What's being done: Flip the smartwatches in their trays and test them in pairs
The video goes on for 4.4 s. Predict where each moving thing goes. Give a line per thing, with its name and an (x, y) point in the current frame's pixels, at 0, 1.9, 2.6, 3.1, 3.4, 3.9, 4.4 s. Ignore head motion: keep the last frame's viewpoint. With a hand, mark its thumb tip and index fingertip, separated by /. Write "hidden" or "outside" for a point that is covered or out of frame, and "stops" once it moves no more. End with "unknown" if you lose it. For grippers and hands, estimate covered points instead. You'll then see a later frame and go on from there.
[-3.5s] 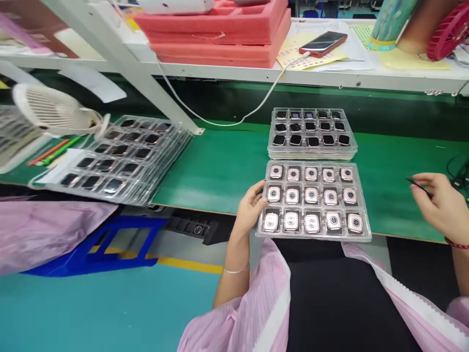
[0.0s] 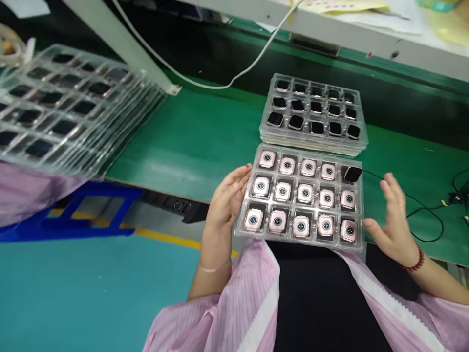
clear plastic watch tray: (302, 197) (318, 190) stops
black charging cable: (370, 173) (366, 161) (369, 158) (365, 188) (364, 186) (362, 184) (360, 221)
pink smartwatch: (349, 231) (349, 231) (349, 231) (349, 231) (349, 231) (349, 231) (347, 221)
left hand: (241, 182)/(245, 170) (238, 172)/(244, 163) (245, 149)/(244, 142) (238, 168)/(236, 163) stops
right hand: (360, 218)/(376, 186) (358, 159)/(363, 173) (361, 162)/(358, 167) (359, 188)/(358, 197) (359, 188)/(357, 194) (359, 187)/(355, 192) (363, 221)/(362, 227)

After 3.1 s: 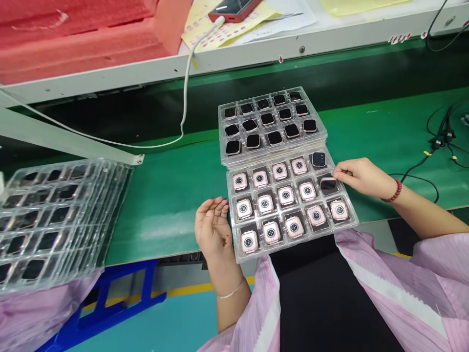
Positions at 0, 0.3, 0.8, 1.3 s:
black charging cable: (336, 176) (334, 175) (332, 172) (343, 210)
right hand: (334, 176)/(338, 184) (333, 176)/(336, 181) (333, 175)/(335, 180) (348, 208)/(351, 213)

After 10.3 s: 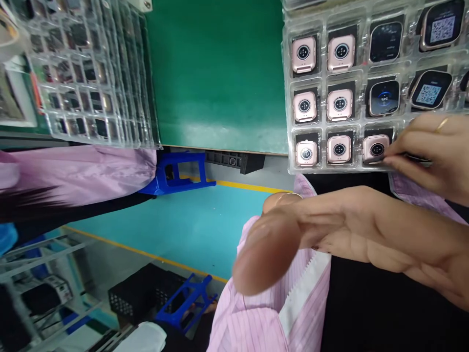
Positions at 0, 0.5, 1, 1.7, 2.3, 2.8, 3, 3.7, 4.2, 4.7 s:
black charging cable: hidden hidden (399, 139) (351, 152) (362, 135) (358, 110) (352, 104) (355, 88) (365, 24) (357, 29)

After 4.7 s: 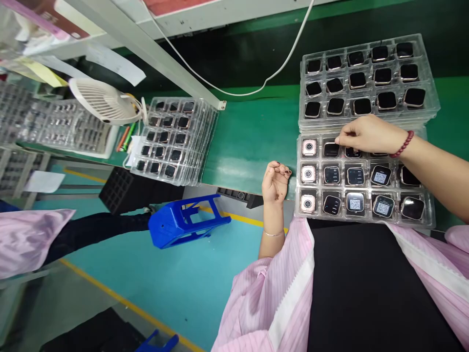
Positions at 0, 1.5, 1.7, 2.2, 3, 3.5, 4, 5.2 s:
black charging cable: (337, 141) (313, 150) (315, 172) (318, 170) (319, 164) (314, 165) (312, 204) (417, 164)
pink smartwatch: (309, 174) (309, 174) (309, 174) (312, 172) (312, 171) (311, 171) (316, 81) (316, 81)
pink smartwatch: (308, 203) (308, 203) (308, 203) (308, 203) (308, 203) (308, 203) (306, 205) (317, 107)
left hand: (273, 163)/(276, 167) (273, 167)/(277, 168) (274, 167)/(277, 168) (275, 167)/(280, 165) (274, 165)/(276, 167) (273, 166)/(275, 167) (273, 168)/(277, 167) (288, 181)/(290, 172)
right hand: (335, 141)/(344, 147) (313, 152)/(316, 157) (316, 174)/(322, 181) (321, 170)/(330, 172) (318, 162)/(328, 169) (314, 163)/(322, 166) (315, 207)/(317, 212) (413, 175)/(407, 170)

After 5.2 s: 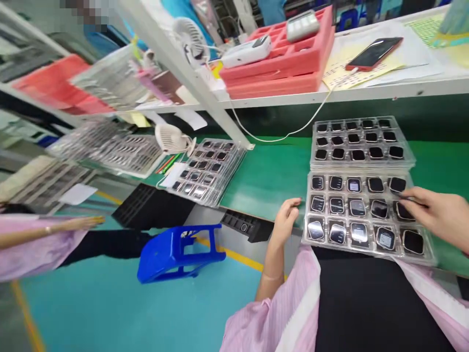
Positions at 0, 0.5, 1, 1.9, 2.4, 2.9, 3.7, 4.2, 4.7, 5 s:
clear plastic watch tray: (359, 210) (367, 212) (367, 144) (358, 140) stops
black charging cable: (407, 198) (420, 167) (433, 140) (417, 152) (409, 184) (412, 193) (416, 209) (415, 203) (407, 202) (424, 247)
left hand: (299, 207)/(300, 200) (310, 224)/(312, 203) (319, 159)/(320, 145) (305, 146)/(309, 145) (301, 151)/(304, 150) (300, 142)/(301, 143) (294, 143)/(294, 142) stops

